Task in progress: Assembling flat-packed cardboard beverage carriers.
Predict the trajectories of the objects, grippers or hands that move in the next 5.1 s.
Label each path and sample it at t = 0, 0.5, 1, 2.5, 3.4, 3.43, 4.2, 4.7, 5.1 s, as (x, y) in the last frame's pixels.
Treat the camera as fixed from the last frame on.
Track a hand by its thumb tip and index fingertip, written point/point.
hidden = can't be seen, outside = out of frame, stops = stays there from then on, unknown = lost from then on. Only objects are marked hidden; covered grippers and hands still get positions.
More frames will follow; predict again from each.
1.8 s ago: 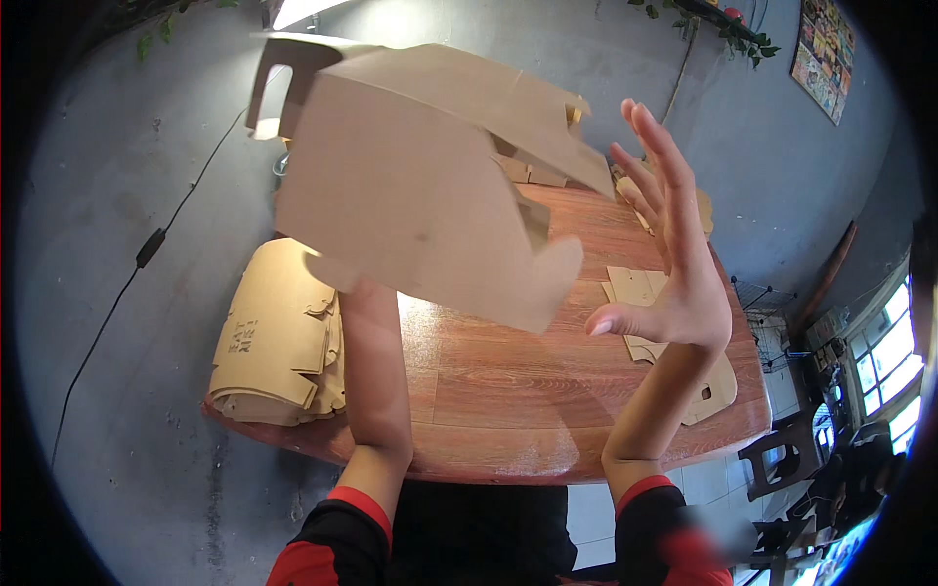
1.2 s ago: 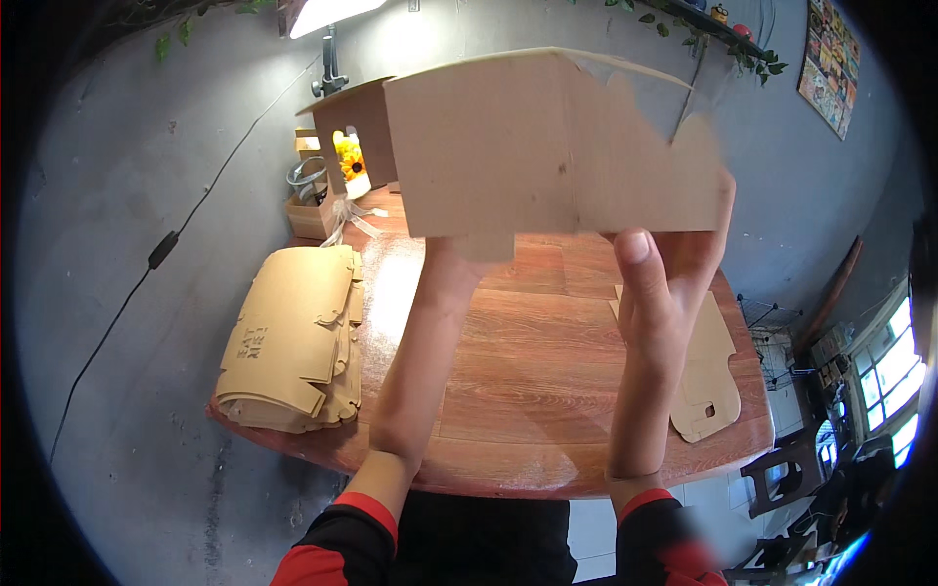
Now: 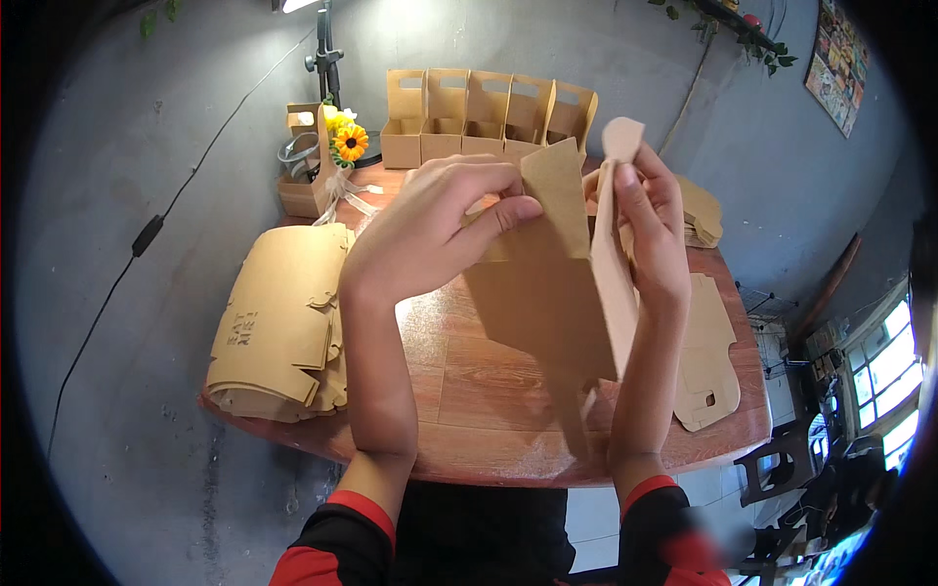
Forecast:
brown cardboard beverage carrier: (557, 286) (549, 285) (552, 290) (569, 330) (562, 314) (560, 313) (569, 323) (569, 312) (571, 304)
left hand: (540, 197)/(514, 182) (553, 219)/(532, 177) (581, 226)/(556, 202) (582, 261)/(591, 233) (464, 247)/(449, 229) (470, 248)/(452, 230) (554, 317)/(509, 245) (469, 191)/(482, 222) (439, 232)/(510, 217)
right hand: (619, 161)/(596, 142) (575, 194)/(558, 155) (594, 193)/(578, 167) (587, 286)/(610, 192) (605, 356)/(612, 197) (603, 356)/(609, 196) (610, 373)/(619, 194) (624, 378)/(635, 197) (634, 353)/(633, 194)

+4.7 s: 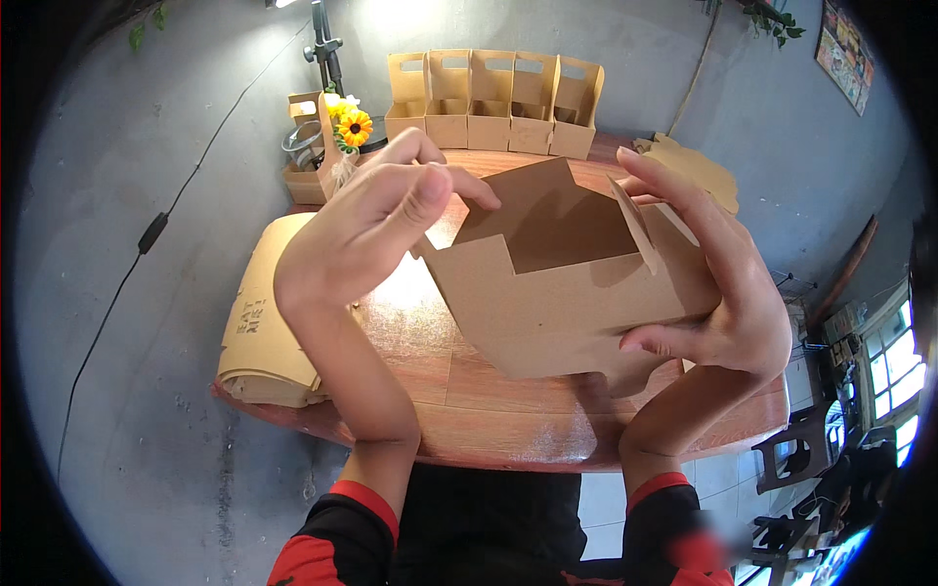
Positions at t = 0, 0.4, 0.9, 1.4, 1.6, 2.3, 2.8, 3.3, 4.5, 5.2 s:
brown cardboard beverage carrier: (564, 290) (568, 282) (567, 280) (562, 262) (564, 258) (570, 241) (561, 225) (548, 222) (553, 232) (558, 226)
left hand: (444, 166)/(474, 200) (425, 212)/(503, 193) (487, 244)/(522, 205) (493, 225)/(519, 192) (496, 217)/(521, 179) (499, 234)/(510, 197) (491, 217)/(504, 189) (482, 205)/(493, 190) (508, 219)/(521, 192) (515, 204)/(512, 175)
right hand: (627, 361)/(632, 165) (639, 334)/(629, 162) (636, 332)/(613, 173) (626, 309)/(600, 166) (625, 305)/(604, 160) (628, 295)/(617, 150) (621, 277)/(615, 139) (610, 270)/(594, 143) (591, 286)/(602, 183) (595, 267)/(587, 156)

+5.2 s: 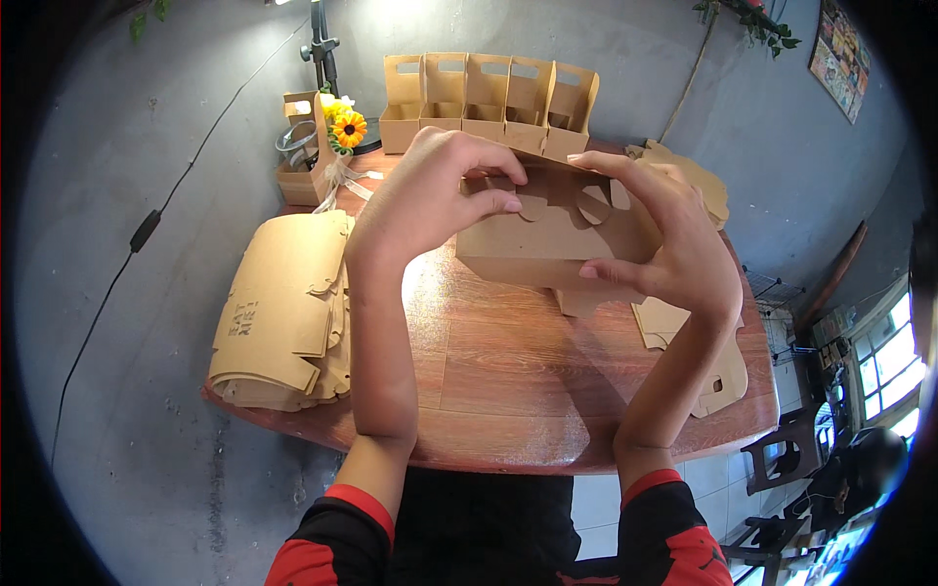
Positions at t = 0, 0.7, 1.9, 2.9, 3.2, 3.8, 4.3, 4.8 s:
brown cardboard beverage carrier: (557, 231) (573, 235) (574, 222) (589, 274) (567, 252) (534, 226) (535, 245) (546, 251)
left hand: (515, 209)/(512, 180) (539, 196)/(528, 164) (542, 221)/(519, 177) (580, 307)/(604, 216) (543, 278)/(571, 201) (528, 253)/(519, 132) (526, 283)/(536, 151) (531, 294)/(546, 156)
right hand: (593, 272)/(588, 163) (602, 259)/(615, 192) (624, 260)/(643, 188) (621, 241)/(626, 209) (619, 241)/(625, 207) (590, 217)/(587, 164) (599, 231)/(619, 211) (610, 249)/(631, 219)

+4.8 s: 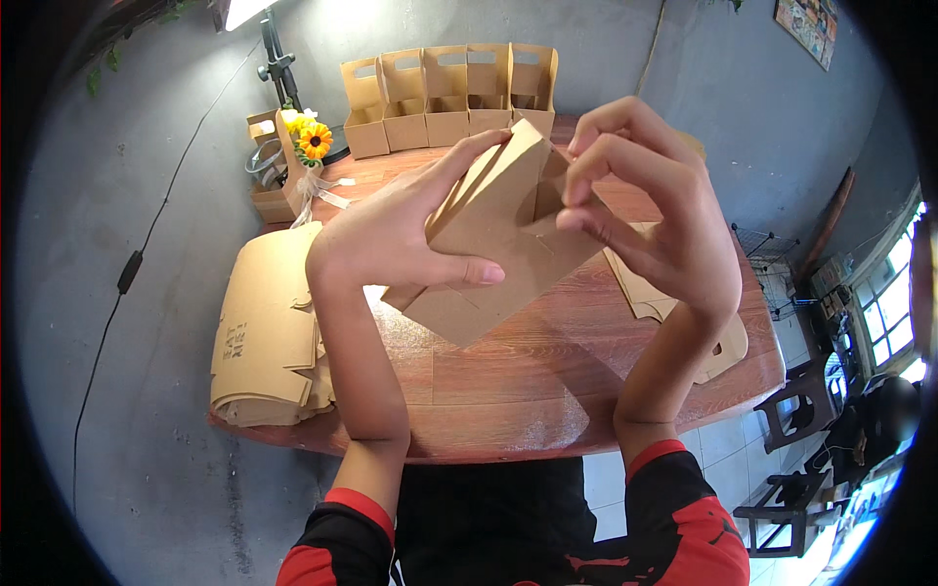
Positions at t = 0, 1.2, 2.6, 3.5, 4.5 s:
brown cardboard beverage carrier: (495, 234) (678, 85) (584, 103) (576, 111) (576, 111)
brown cardboard beverage carrier: (663, 300) (663, 300) (663, 300) (663, 300) (564, 365)
left hand: (498, 280)/(499, 138) (491, 149)/(433, 18) (362, 155)/(179, 80) (373, 146)/(155, 59) (434, 471)/(430, 442)
right hand: (569, 223)/(585, 189) (643, 130)/(707, 103) (566, 157)/(612, 129) (591, 182)/(605, 140) (580, 438)/(565, 408)

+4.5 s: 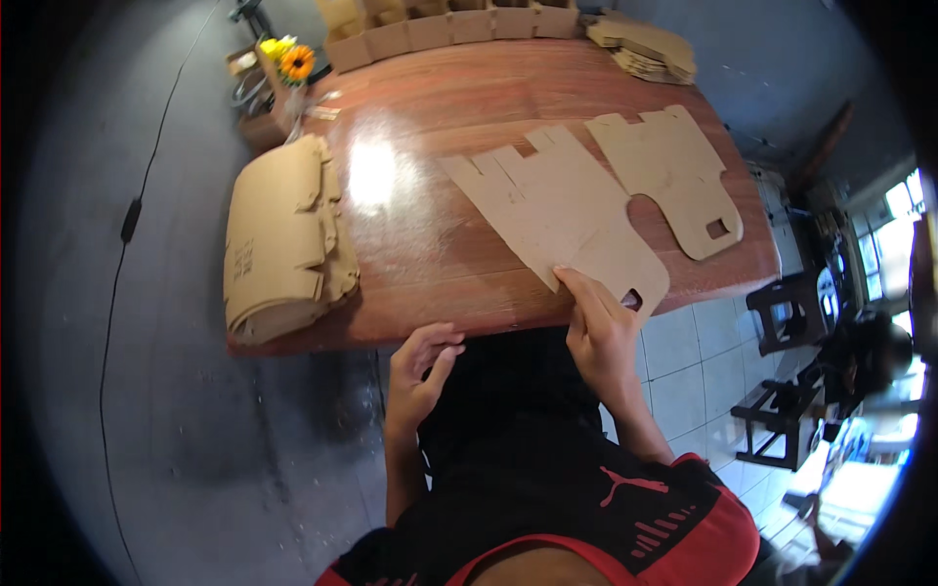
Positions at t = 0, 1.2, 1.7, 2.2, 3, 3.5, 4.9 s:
brown cardboard beverage carrier: (557, 212) (419, 279) (416, 288) (410, 310) (484, 268) (471, 263) (443, 224)
left hand: (447, 350)/(441, 322) (421, 304)/(343, 242) (455, 427)/(381, 251) (423, 441)/(378, 284) (386, 284)/(388, 236) (427, 253)/(403, 201) (389, 199)/(368, 185)
right hand: (581, 301)/(564, 269) (569, 269)/(586, 207) (543, 318)/(578, 204) (524, 346)/(550, 228) (446, 290)/(460, 220) (497, 264)/(493, 212) (502, 208)/(519, 154)

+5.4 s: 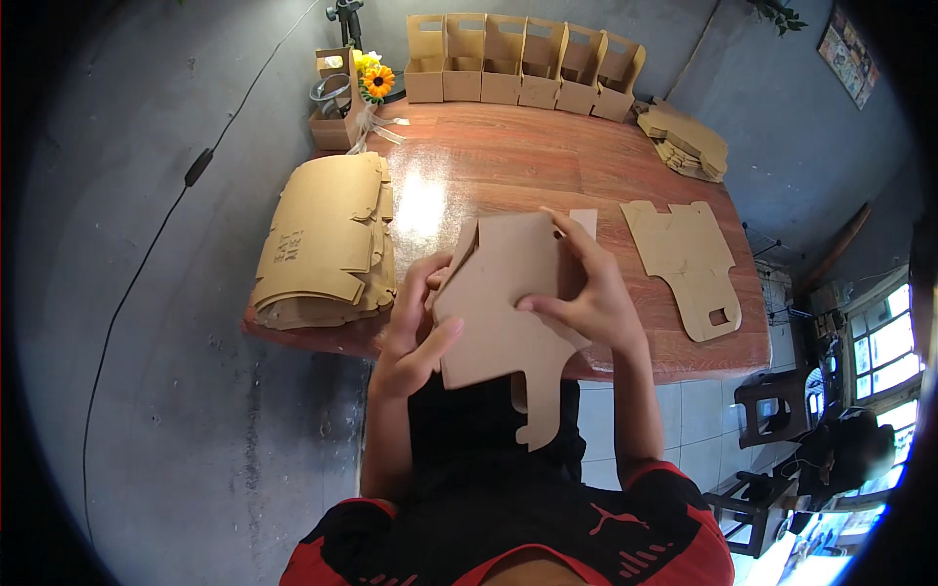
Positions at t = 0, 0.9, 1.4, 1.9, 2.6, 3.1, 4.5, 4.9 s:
brown cardboard beverage carrier: (510, 300) (544, 378) (530, 409) (524, 418) (534, 410) (541, 406) (553, 415) (549, 418)
left hand: (452, 309)/(449, 254) (482, 454)/(492, 330) (480, 450)/(489, 374) (476, 442)/(474, 405) (477, 445)/(485, 411) (484, 445)/(490, 417) (479, 452)/(555, 435) (483, 451)/(550, 422)
right hand: (518, 308)/(546, 219) (577, 413)/(600, 414) (558, 446)/(577, 436) (555, 457)/(574, 438) (591, 410)/(577, 377) (594, 420)/(603, 381) (594, 437)/(613, 392) (596, 443)/(584, 410)

